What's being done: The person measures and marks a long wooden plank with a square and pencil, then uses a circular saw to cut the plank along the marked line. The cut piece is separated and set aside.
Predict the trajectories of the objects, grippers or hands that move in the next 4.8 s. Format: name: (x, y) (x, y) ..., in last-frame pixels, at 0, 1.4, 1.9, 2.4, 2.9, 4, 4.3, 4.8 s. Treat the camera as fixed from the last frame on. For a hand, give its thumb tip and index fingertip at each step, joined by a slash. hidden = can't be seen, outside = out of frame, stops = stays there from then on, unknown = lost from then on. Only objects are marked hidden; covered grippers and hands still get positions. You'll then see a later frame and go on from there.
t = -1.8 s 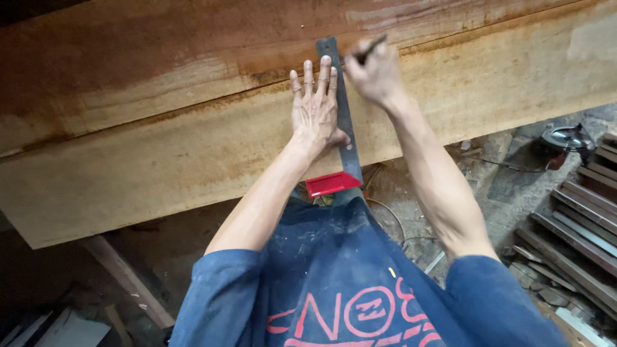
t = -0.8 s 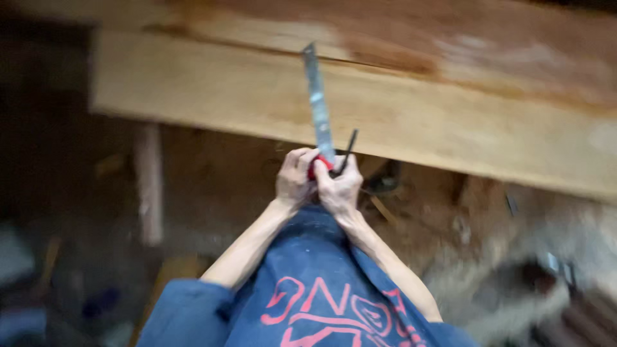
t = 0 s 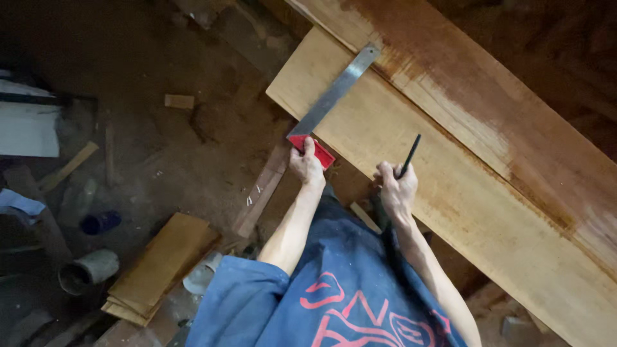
steel try square with red handle: (323, 106) (308, 86) (306, 86) (305, 90) (306, 91) (303, 100) (342, 82) (340, 114)
dark pencil: (410, 157) (391, 67) (364, 19) (347, 8) (350, 2) (395, 50) (409, 64) (394, 137)
left hand: (308, 139)/(309, 142) (297, 121)/(285, 129) (295, 118)/(284, 125) (296, 119)/(284, 125) (296, 118)/(284, 127) (293, 123)/(282, 130) (328, 115)/(317, 118) (337, 149)/(319, 149)
right hand: (384, 166)/(391, 174) (377, 71)/(372, 78) (349, 23)/(351, 27) (335, 15)/(338, 17) (341, 8)/(343, 10) (305, 68)/(305, 62) (391, 63)/(383, 75) (385, 138)/(384, 147)

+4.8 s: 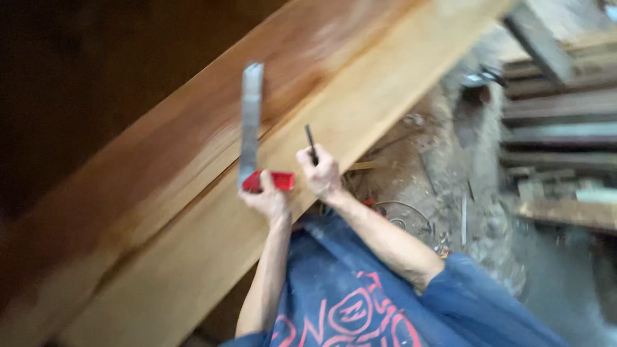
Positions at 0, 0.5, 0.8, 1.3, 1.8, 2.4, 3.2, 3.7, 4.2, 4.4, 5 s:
steel try square with red handle: (251, 140) (323, 145) (351, 157) (426, 163) (590, 273) stops
dark pencil: (311, 147) (440, 128) (529, 67) (608, 196) (486, 269) (262, 139) (275, 117) (174, 45) (209, 59) (209, 57) (281, 90)
yellow and black tape measure: hidden hidden (528, 27) (519, 210) (428, 238) (260, 152) (277, 121) (201, 77) (230, 68) (231, 67) (277, 110)
left hand: (264, 171)/(248, 176) (334, 189)/(322, 189) (359, 204)/(324, 205) (431, 217)/(401, 197) (446, 243)/(438, 228) (269, 144)/(260, 137) (49, 24)/(59, 46) (151, 65)/(161, 68) (145, 99)/(154, 101) (153, 102)/(160, 104) (218, 72)/(219, 73)
right hand: (302, 152)/(306, 158) (417, 138)/(422, 147) (499, 69)/(501, 79) (557, 203)/(575, 215) (458, 276)/(487, 275) (261, 166)/(270, 144) (271, 122)/(279, 118) (175, 54)/(189, 56) (217, 68)/(224, 62) (217, 68)/(227, 63) (276, 98)/(272, 96)

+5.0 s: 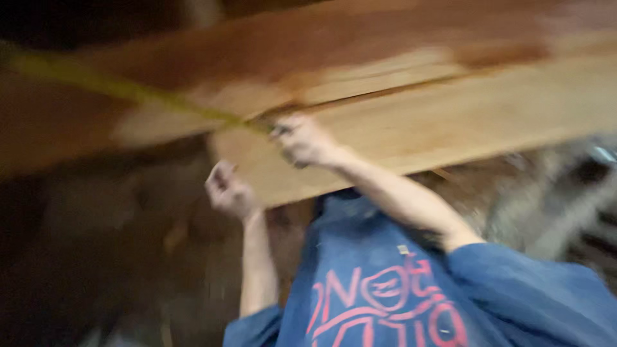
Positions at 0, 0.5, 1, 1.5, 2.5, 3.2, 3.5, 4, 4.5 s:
steel try square with red handle: (601, 13) (601, 13) outside (579, 83) (467, 130) (502, 141) (540, 128) (532, 71) (509, 71)
dark pencil: (278, 130) (484, 105) hidden hidden (456, 148) (500, 144) (526, 142) (509, 101) (493, 89)
yellow and black tape measure: (289, 145) (457, 131) hidden hidden (447, 155) hidden hidden hidden hidden
left hand: (224, 166)/(224, 165) (403, 126)/(398, 126) (537, 112)/(527, 112) (525, 102)/(516, 105) (444, 144)/(442, 143) (473, 155)/(467, 150) (512, 154)/(509, 142) (439, 111)/(439, 104) (425, 101)/(424, 94)
right hand: (281, 138)/(275, 140) (472, 105)/(457, 106) (566, 46)/(585, 31) (528, 130)/(538, 124) (456, 145)/(448, 151) (476, 151)/(469, 150) (520, 135)/(510, 138) (493, 104)/(493, 117) (478, 98)/(482, 108)

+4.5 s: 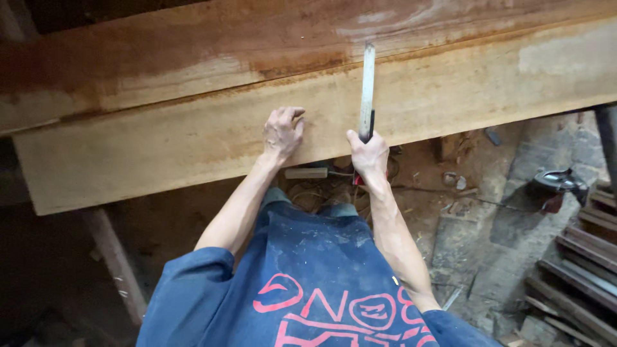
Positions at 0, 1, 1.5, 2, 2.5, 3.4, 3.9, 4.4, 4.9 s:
steel try square with red handle: (366, 106) (422, 93) (447, 159) (473, 140) (465, 151) (408, 172) (356, 153) (351, 168) (361, 169)
dark pencil: (371, 125) (405, 130) (425, 171) (437, 150) (437, 150) (437, 150) (389, 179) (367, 175) (406, 199)
long pale wooden plank: (318, 116) (322, 117) (381, 111) (409, 96) (404, 111) (326, 149) (287, 163) (269, 172) (270, 169)
left hand: (302, 119)/(301, 111) (302, 113)/(300, 104) (342, 131)/(335, 114) (349, 113)/(344, 90) (381, 109)/(349, 77) (340, 174)/(340, 140) (342, 176)/(325, 151) (308, 197)/(334, 159) (312, 184)/(337, 163)
right hand: (351, 130)/(360, 145) (391, 122)/(400, 138) (400, 155)/(406, 165) (412, 132)/(414, 142) (426, 140)/(426, 150) (419, 147)/(378, 150) (382, 163)/(364, 163) (346, 171)/(336, 179) (417, 193)/(393, 179)

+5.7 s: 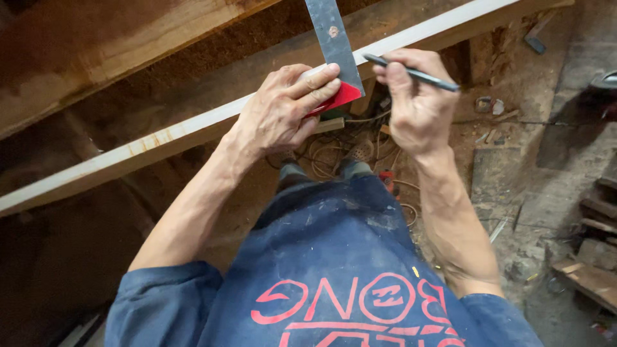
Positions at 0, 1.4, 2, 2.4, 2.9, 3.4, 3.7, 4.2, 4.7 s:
steel try square with red handle: (336, 48) outside outside (3, 187) (11, 179) (2, 183) (12, 193) outside (53, 129)
dark pencil: (411, 72) outside outside outside outside outside outside outside (182, 97)
long pale wooden plank: (260, 111) (14, 274) (13, 268) (13, 258) (13, 260) outside outside outside (109, 174)
left hand: (314, 117)/(338, 81) (52, 191)/(11, 195) (15, 201)/(56, 182) (12, 201)/(48, 184) (23, 193)/(62, 179) (14, 195)/(51, 182) (14, 200)/(52, 186) (3, 196)/(33, 184) (122, 180)/(77, 147)
right hand: (392, 60)/(388, 54) (5, 203)/(22, 194) (5, 189)/(21, 183) outside/(17, 178) outside/(19, 180) outside outside outside (73, 180)/(71, 160)

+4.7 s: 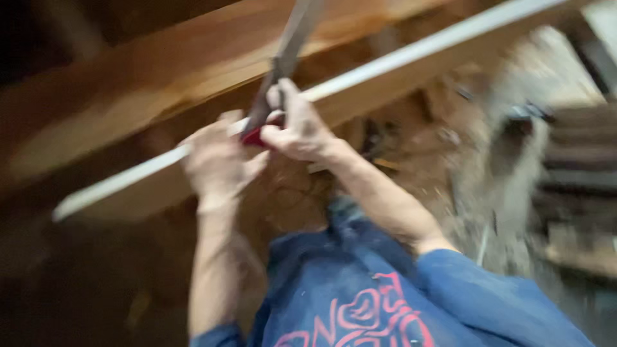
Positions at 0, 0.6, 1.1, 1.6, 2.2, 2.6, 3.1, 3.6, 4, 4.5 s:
steel try square with red handle: (278, 77) (508, 20) (486, 18) (498, 2) outside outside outside outside outside outside
dark pencil: (353, 57) (526, 18) (502, 26) (517, 39) outside outside outside outside outside outside
long pale wooden plank: (333, 96) (456, 47) (530, 8) (541, 1) outside outside outside outside outside (488, 30)
left hand: (261, 157)/(234, 125) (411, 71)/(403, 60) (478, 71)/(473, 42) (477, 61)/(474, 41) outside outside outside outside outside (538, 8)/outside
right hand: (268, 129)/(277, 107) (526, 36)/(514, 33) (498, 34)/(480, 24) (494, 37)/(505, 48) outside/(587, 5) outside outside outside outside outside

